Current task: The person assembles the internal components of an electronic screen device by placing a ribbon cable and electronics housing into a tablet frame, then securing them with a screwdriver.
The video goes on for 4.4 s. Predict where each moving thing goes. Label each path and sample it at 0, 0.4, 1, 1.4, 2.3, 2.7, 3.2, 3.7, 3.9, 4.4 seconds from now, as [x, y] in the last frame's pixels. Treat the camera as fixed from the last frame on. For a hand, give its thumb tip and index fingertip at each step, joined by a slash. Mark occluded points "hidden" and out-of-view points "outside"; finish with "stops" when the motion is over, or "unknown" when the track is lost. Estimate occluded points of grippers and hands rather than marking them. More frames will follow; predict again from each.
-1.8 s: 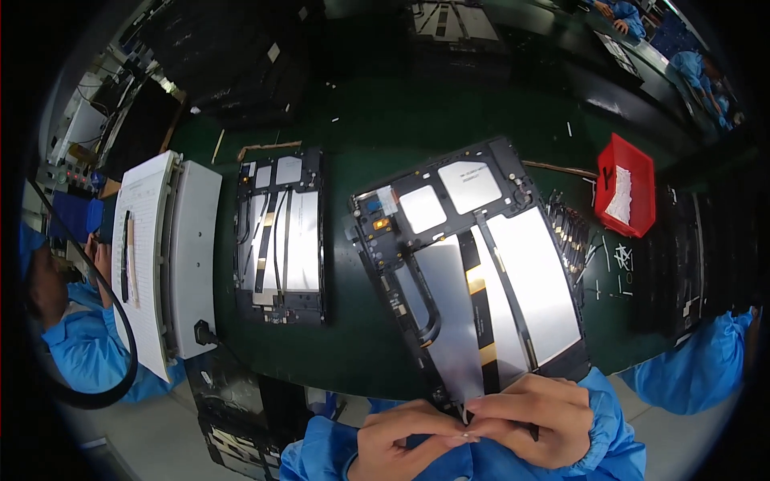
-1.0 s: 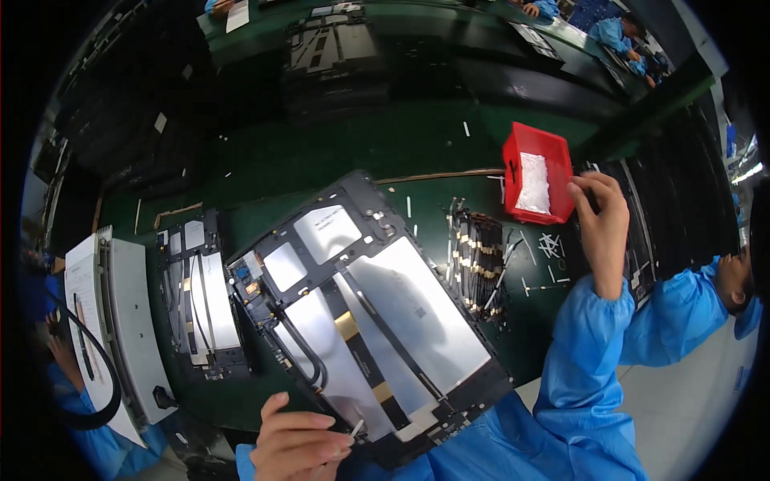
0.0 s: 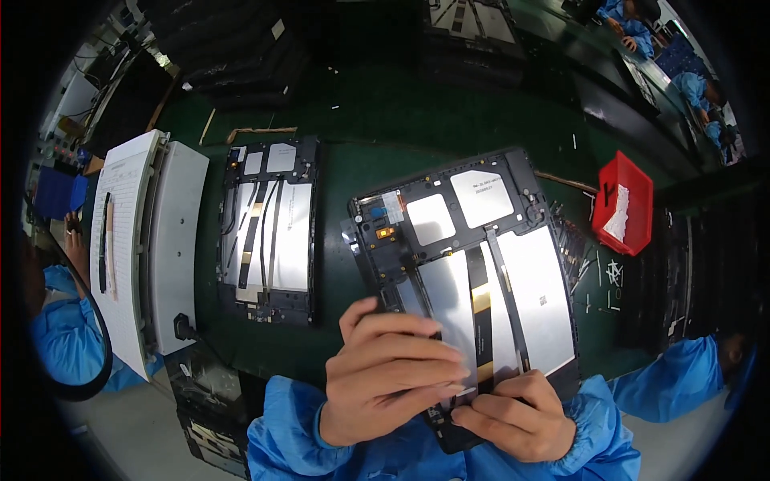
thin black ribbon cable: [455, 394] [454, 368] [456, 364] [454, 363] [459, 322] [457, 319] [458, 329] [459, 324] [457, 326] [469, 232]
small white backing strip: hidden hidden hidden hidden hidden hidden [460, 394] [493, 383] [503, 371] [464, 381]
left hand: [455, 383]/[455, 368] [459, 349]/[463, 335] [458, 347]/[462, 336] unknown
right hand: [474, 425]/[457, 413] [477, 430]/[461, 411] [480, 425]/[467, 412] [477, 422]/[468, 411] [479, 426]/[468, 414] [483, 432]/[475, 417] [474, 463]/[480, 402] [468, 462]/[490, 396] [469, 425]/[495, 383] [454, 468]/[460, 404]

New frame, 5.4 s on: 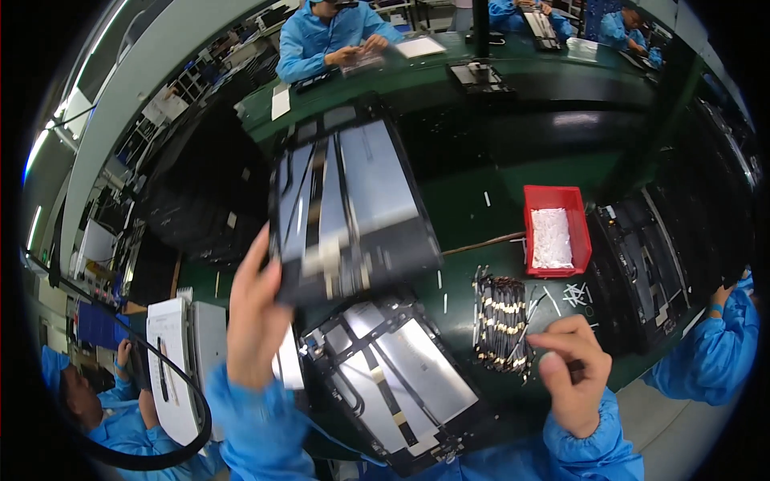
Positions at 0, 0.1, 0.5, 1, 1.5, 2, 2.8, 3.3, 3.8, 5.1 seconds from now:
tablet frame with silver panels: [343, 204] [349, 148] [359, 172] stops
thin black ribbon cable: [300, 198] [316, 144] [335, 131] hidden hidden hidden hidden hidden hidden hidden
thin black ribbon cable: hidden hidden hidden hidden [505, 417] [458, 414] [403, 404] [411, 408] [421, 412] [420, 401]
small white backing strip: [540, 349] [553, 338] [550, 333] hidden hidden hidden hidden hidden hidden hidden
left hand: [278, 270]/[275, 230] [296, 190]/[296, 169] [309, 156]/[299, 146] [354, 393]/[368, 348] [457, 480]/[456, 450] outside [383, 472]/[394, 472] [394, 461]/[384, 456] [393, 459]/[378, 453] [392, 453]/[375, 443]
right hand: [535, 364]/[532, 340] [565, 348]/[560, 337] [551, 357]/[552, 350] [520, 343]/[529, 347] [473, 441]/[471, 432] [421, 477]/[416, 467] [400, 451]/[401, 441] [399, 456]/[397, 447] [394, 455]/[391, 444] [398, 452]/[402, 442]

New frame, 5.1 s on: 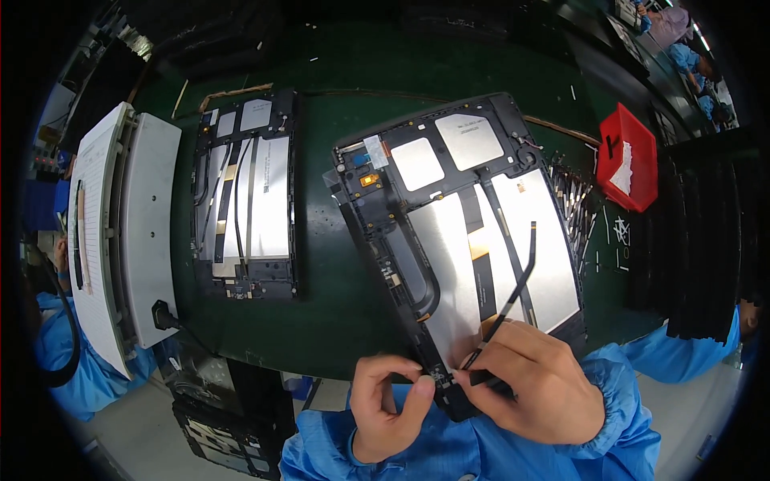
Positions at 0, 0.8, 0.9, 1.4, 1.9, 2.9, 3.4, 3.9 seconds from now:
thin black ribbon cable: [510, 303] [465, 287] [461, 284] [438, 399] [444, 398] [413, 427] [454, 364] [455, 356]
left hand: [429, 381]/[408, 365] [432, 380]/[410, 365] [434, 380]/[412, 366] [429, 397]/[418, 383] [433, 425]/[426, 410] [446, 405]/[436, 382] [452, 347]/[443, 337] [459, 330]/[459, 313]
right hand: [461, 383]/[475, 369] [464, 385]/[466, 369] [463, 385]/[464, 368] [446, 399]/[452, 379] [448, 407]/[460, 376] [649, 201]/[651, 183] [483, 388]/[476, 379] [479, 386]/[461, 377]

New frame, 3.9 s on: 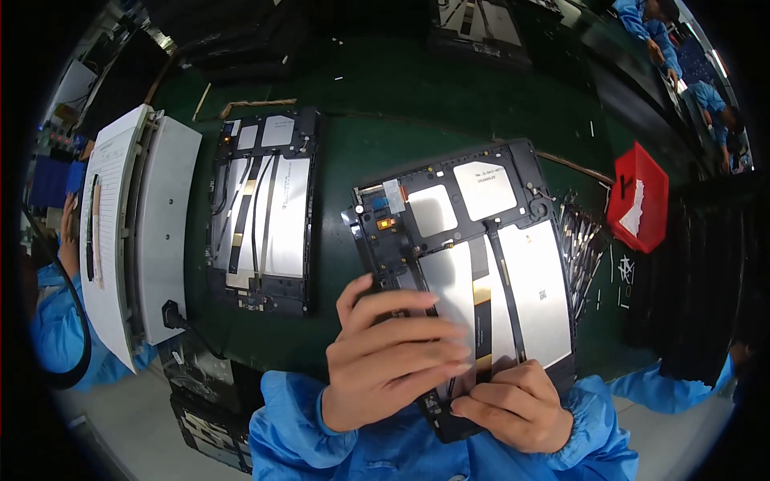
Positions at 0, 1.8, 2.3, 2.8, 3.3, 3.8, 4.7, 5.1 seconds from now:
tablet frame with silver panels: [472, 283] [472, 283] [540, 223] [481, 10] [482, 11] [482, 11] [482, 11] hidden
thin black ribbon cable: [451, 386] [468, 315] [529, 264] [459, 1] hidden hidden hidden hidden
left hand: [458, 363]/[459, 349] [443, 372]/[429, 270] outside/[383, 319] [344, 308]/[326, 250] [305, 330]/[297, 265] [397, 414]/[395, 378] [422, 443]/[430, 409] [411, 442]/[437, 406]
right hand: [470, 413]/[455, 404] [486, 442]/[495, 400] [631, 273]/[627, 223] [525, 19]/[519, 25] [593, 158]/[600, 165] [587, 286]/[590, 292] [458, 401]/[465, 389] [467, 394]/[469, 379]

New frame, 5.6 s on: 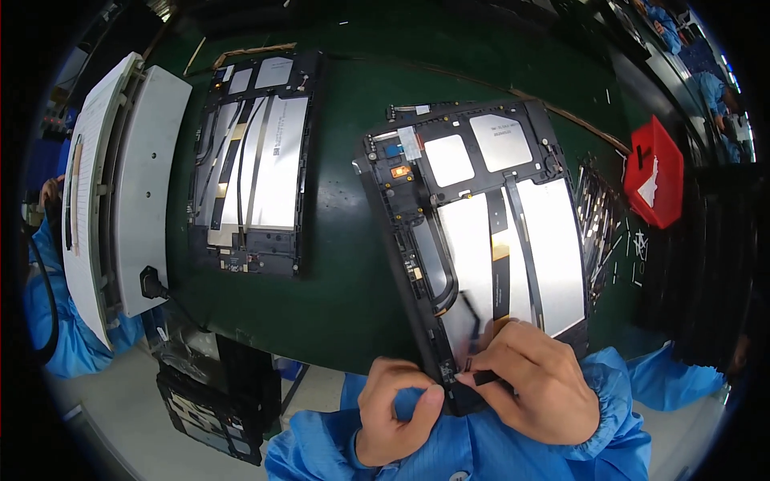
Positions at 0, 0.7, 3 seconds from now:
thin black ribbon cable: [474, 325] [487, 287] [458, 363]
left hand: [438, 385]/[427, 379] [435, 374]/[420, 365] [461, 345]/[459, 331]
right hand: [474, 382]/[481, 365] [472, 376]/[480, 362] [521, 382]/[522, 372]

